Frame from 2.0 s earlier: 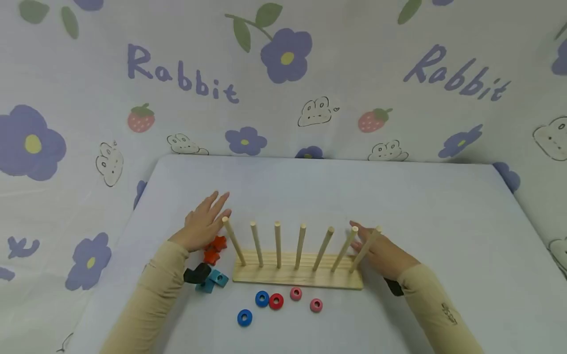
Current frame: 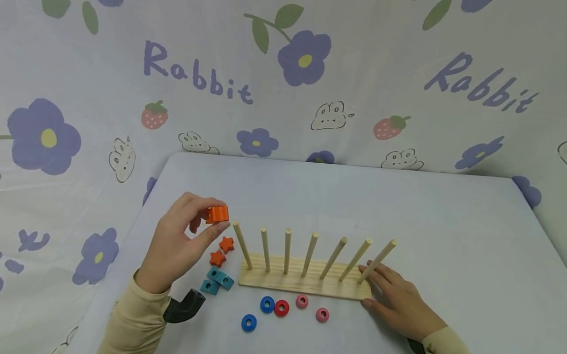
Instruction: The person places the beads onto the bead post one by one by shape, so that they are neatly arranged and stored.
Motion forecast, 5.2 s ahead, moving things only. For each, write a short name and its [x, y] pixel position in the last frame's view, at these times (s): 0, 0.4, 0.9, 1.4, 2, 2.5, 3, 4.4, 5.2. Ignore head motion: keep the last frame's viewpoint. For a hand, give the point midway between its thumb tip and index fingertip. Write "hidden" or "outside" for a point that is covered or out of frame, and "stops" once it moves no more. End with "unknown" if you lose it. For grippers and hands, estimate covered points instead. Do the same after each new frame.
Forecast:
orange star bead: [218, 213] [229, 223] [233, 221] [243, 247] [249, 264] stops
orange star bead: [227, 244] [227, 244] [227, 244] [227, 244] [227, 244] [227, 244] [227, 244] [222, 217] [238, 232]
left hand: [235, 213] [247, 218] [251, 222] [258, 245] [260, 259] [248, 244] [237, 235] [234, 211] [255, 224]

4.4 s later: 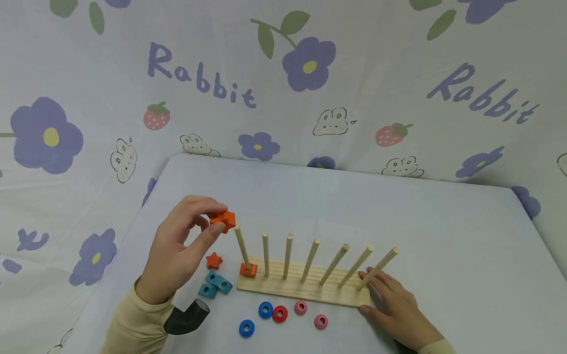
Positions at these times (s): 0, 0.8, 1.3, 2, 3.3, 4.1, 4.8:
orange star bead: [223, 220] [239, 236] [246, 262] [247, 265] stops
orange star bead: [214, 261] hidden hidden hidden [214, 259] [221, 211] [212, 213]
left hand: [236, 215] [256, 228] [258, 254] [259, 259] [230, 253] [231, 210] [223, 200]

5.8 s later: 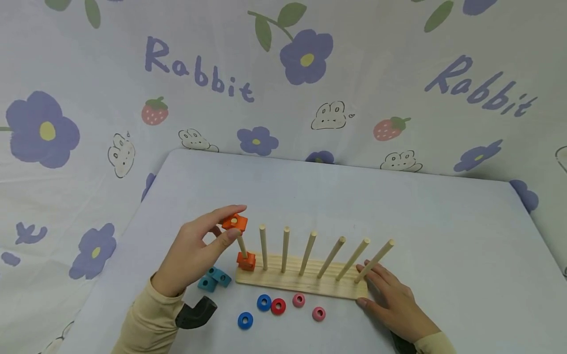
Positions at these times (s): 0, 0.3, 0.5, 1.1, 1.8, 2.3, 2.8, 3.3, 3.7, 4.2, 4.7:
orange star bead: [235, 223] [239, 238] [243, 249] [245, 253] stops
blue ring bead: [264, 303] [264, 303] [264, 303] [264, 303] [265, 302] [261, 301] [249, 254] [262, 227] [264, 233] [264, 249] [265, 256]
left hand: [251, 216] [252, 238] [256, 247] [257, 250] [279, 292] [276, 291] [266, 244] [275, 222] [274, 226] [274, 240] [275, 255]

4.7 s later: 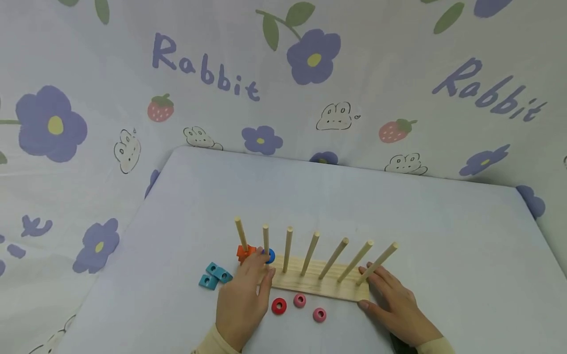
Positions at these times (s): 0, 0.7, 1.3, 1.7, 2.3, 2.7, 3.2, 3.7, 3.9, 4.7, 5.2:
blue ring bead: [248, 320] [248, 320] [248, 320] [249, 318] [255, 249] [258, 228] [268, 226] [266, 232] [268, 239] [269, 260] [269, 261]
left hand: [277, 255] [282, 266] [270, 308] [266, 308] [266, 245] [268, 225] [281, 223] [283, 233] [282, 241] [278, 260] [278, 261]

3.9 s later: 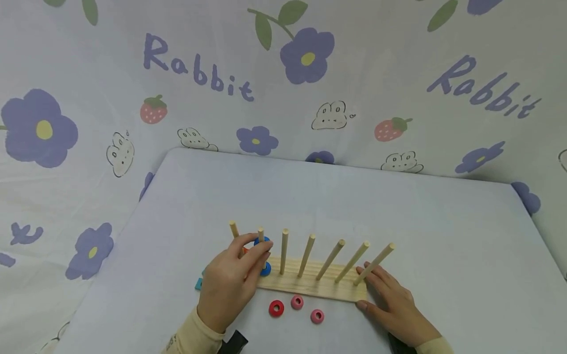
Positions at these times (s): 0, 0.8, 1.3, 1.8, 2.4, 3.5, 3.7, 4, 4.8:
blue ring bead: [262, 243] [265, 262] stops
red ring bead: [276, 308] [276, 308] [276, 308] [276, 308] [283, 281] [261, 235] [263, 240] [262, 239] [265, 261]
left hand: [277, 243] [275, 262] [275, 263] [289, 297] [294, 272] [273, 233] [279, 230] [276, 229] [271, 257]

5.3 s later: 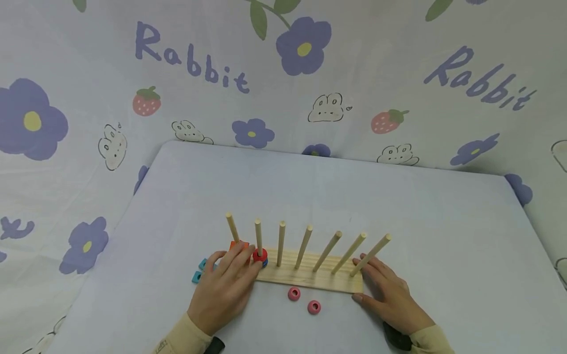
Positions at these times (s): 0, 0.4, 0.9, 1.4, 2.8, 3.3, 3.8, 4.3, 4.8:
teal square bead: [198, 277] [198, 277] [206, 279] [210, 281] [275, 226] [285, 222] [281, 230] [280, 252] [279, 261]
left hand: [263, 259] [223, 261] [217, 273] [223, 274] [282, 226] [293, 224] [296, 231] [293, 251] [292, 261]

